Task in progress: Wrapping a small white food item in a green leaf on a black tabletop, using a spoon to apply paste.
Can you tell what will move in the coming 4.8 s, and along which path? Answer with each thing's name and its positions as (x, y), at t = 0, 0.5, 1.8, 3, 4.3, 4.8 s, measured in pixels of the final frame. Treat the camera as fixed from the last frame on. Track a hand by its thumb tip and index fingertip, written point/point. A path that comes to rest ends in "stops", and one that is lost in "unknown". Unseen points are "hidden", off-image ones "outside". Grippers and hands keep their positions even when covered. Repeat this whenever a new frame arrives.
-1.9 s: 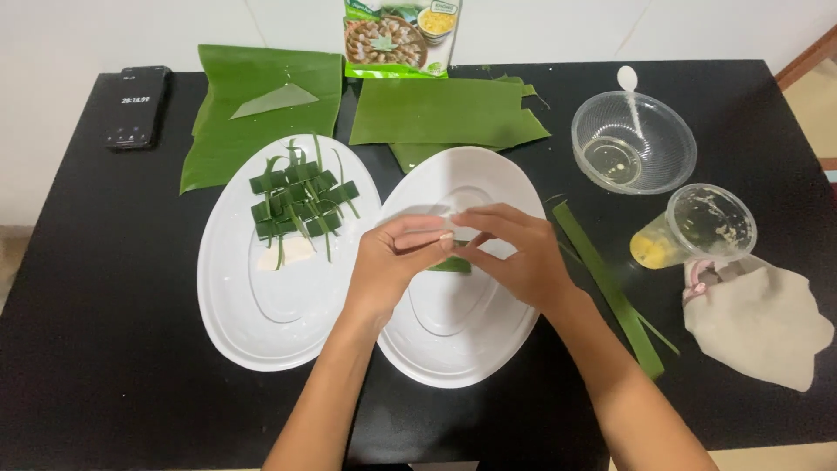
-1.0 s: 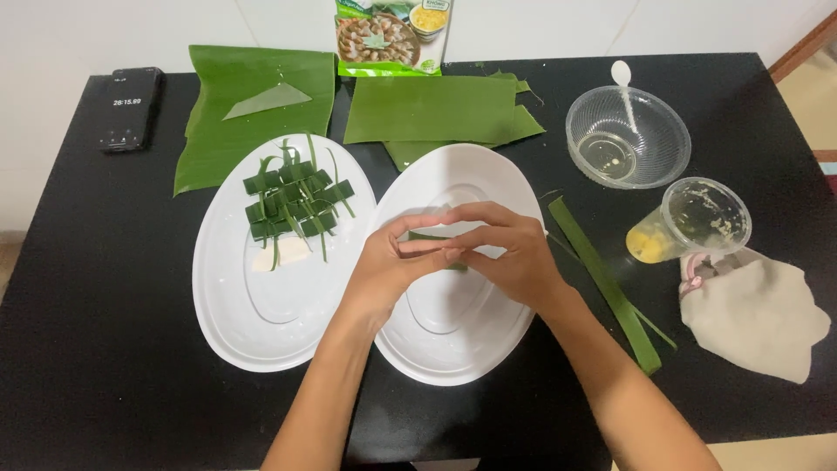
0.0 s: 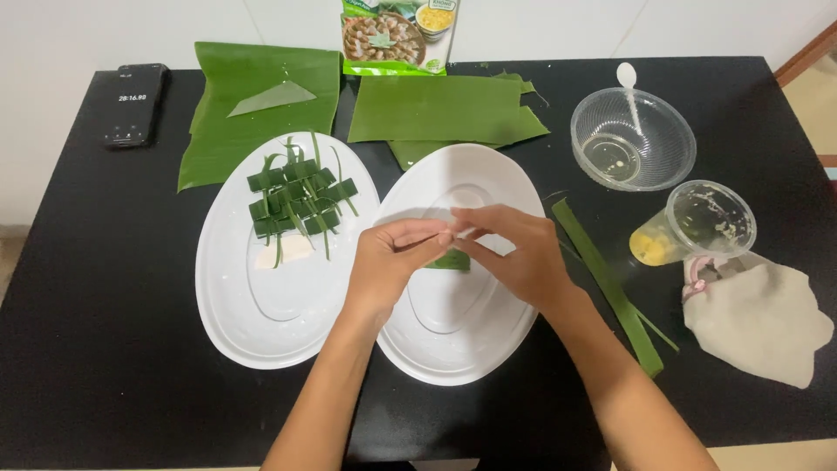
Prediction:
left hand: (453, 239)/(450, 222) (458, 249)/(441, 218) (461, 241)/(454, 226) (466, 254)/(442, 214) (461, 237)/(460, 220) (457, 237)/(454, 216)
right hand: (456, 241)/(452, 225) (448, 255)/(440, 242) (460, 238)/(452, 229) (451, 257)/(443, 242) (466, 233)/(460, 222) (464, 232)/(457, 218)

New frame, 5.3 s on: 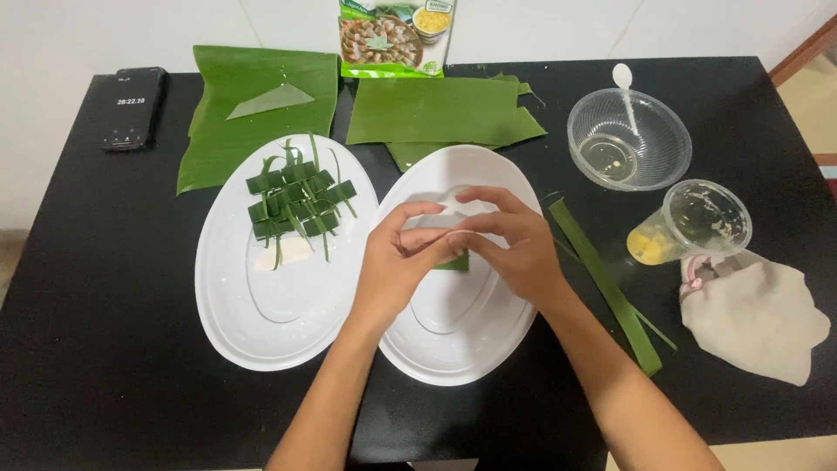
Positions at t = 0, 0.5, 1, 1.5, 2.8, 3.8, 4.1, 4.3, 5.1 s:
small white dough piece: (458, 233) (446, 231) (435, 229) (425, 228) (445, 227) (449, 231) (451, 235) stops
left hand: (466, 238)/(449, 207) (473, 251)/(450, 213) (457, 237)/(445, 213) (421, 234)/(417, 220) (446, 229)/(441, 216) (450, 232)/(440, 207) (461, 240)/(445, 213) (460, 243)/(442, 213) (469, 256)/(443, 211)
right hand: (458, 236)/(454, 226) (451, 248)/(444, 241) (449, 248)/(448, 227) (475, 232)/(468, 228) (461, 232)/(456, 216) (455, 243)/(451, 217) (456, 242)/(449, 227) (453, 249)/(446, 236) (447, 257)/(442, 246)

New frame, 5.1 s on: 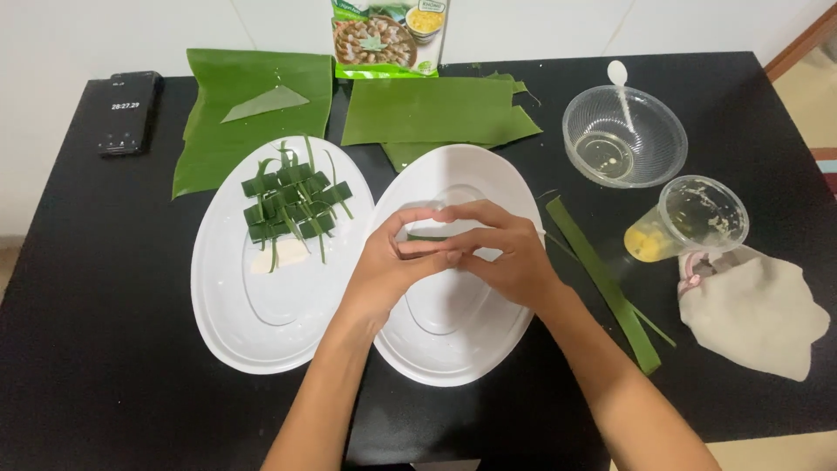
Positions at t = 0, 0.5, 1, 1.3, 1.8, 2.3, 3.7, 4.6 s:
left hand: (464, 255)/(438, 211) (450, 244)/(428, 212) (448, 242)/(444, 229) (453, 243)/(448, 227) (455, 251)/(435, 220) (462, 258)/(431, 214) (449, 243)/(435, 227) (447, 242)/(437, 220)
right hand: (443, 256)/(437, 246) (452, 244)/(450, 232) (454, 238)/(449, 233) (456, 236)/(447, 230) (450, 250)/(443, 235) (445, 255)/(441, 245) (456, 242)/(447, 233) (454, 245)/(445, 226)

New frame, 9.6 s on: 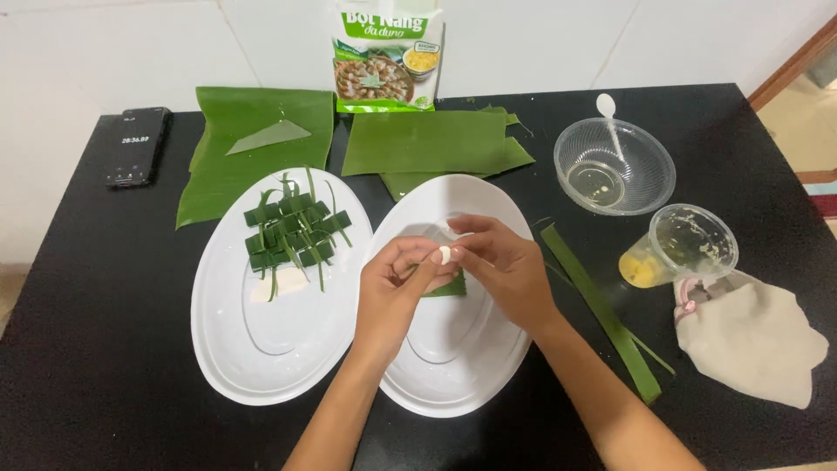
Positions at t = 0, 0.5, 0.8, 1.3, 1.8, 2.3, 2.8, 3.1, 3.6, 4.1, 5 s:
small white dough piece: (445, 254) (445, 253) (445, 256) (448, 253) (444, 251) (431, 245) (445, 259) (451, 270) hidden hidden (439, 261)
left hand: (442, 256)/(441, 247) (447, 259)/(441, 247) (449, 264)/(433, 241) (446, 263)/(434, 241) (445, 256)/(442, 245) (442, 255)/(431, 232) (446, 264)/(428, 233) (456, 272)/(432, 238) (454, 286)/(429, 239) (457, 284)/(431, 236) (439, 267)/(441, 254)
right hand: (453, 255)/(447, 246) (455, 258)/(449, 247) (454, 261)/(448, 249) (451, 259)/(443, 242) (450, 260)/(447, 245) (445, 266)/(433, 251) (447, 276)/(437, 248) (445, 279)/(438, 260) (442, 288)/(436, 277) (441, 283)/(435, 271) (452, 266)/(445, 261)

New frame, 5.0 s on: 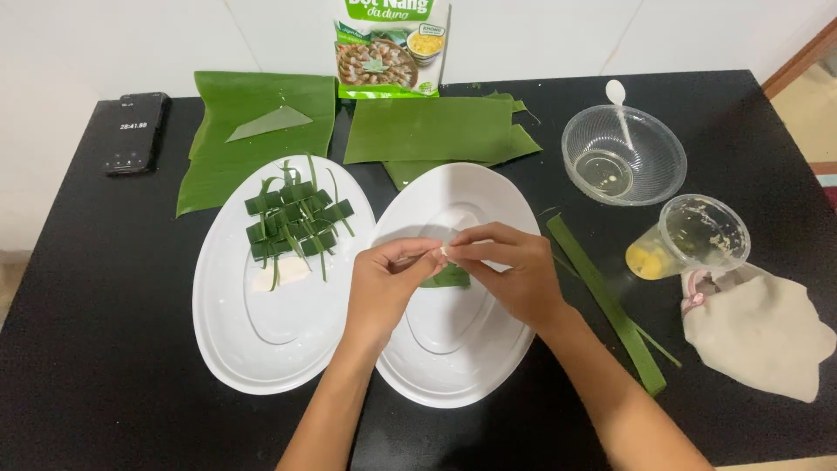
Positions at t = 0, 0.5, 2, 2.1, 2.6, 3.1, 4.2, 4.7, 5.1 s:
left hand: (444, 258)/(445, 244) (446, 255)/(439, 234) (461, 276)/(433, 226) (463, 277)/(436, 227) (468, 275)/(443, 230) (456, 267)/(432, 226) (447, 253)/(444, 242) (452, 252)/(446, 237) (454, 262)/(437, 236)
right hand: (457, 256)/(450, 252) (453, 261)/(445, 238) (446, 278)/(437, 265) (447, 276)/(440, 264) (447, 276)/(440, 262) (448, 268)/(442, 256) (456, 250)/(448, 249) (454, 252)/(442, 242) (452, 267)/(445, 245)

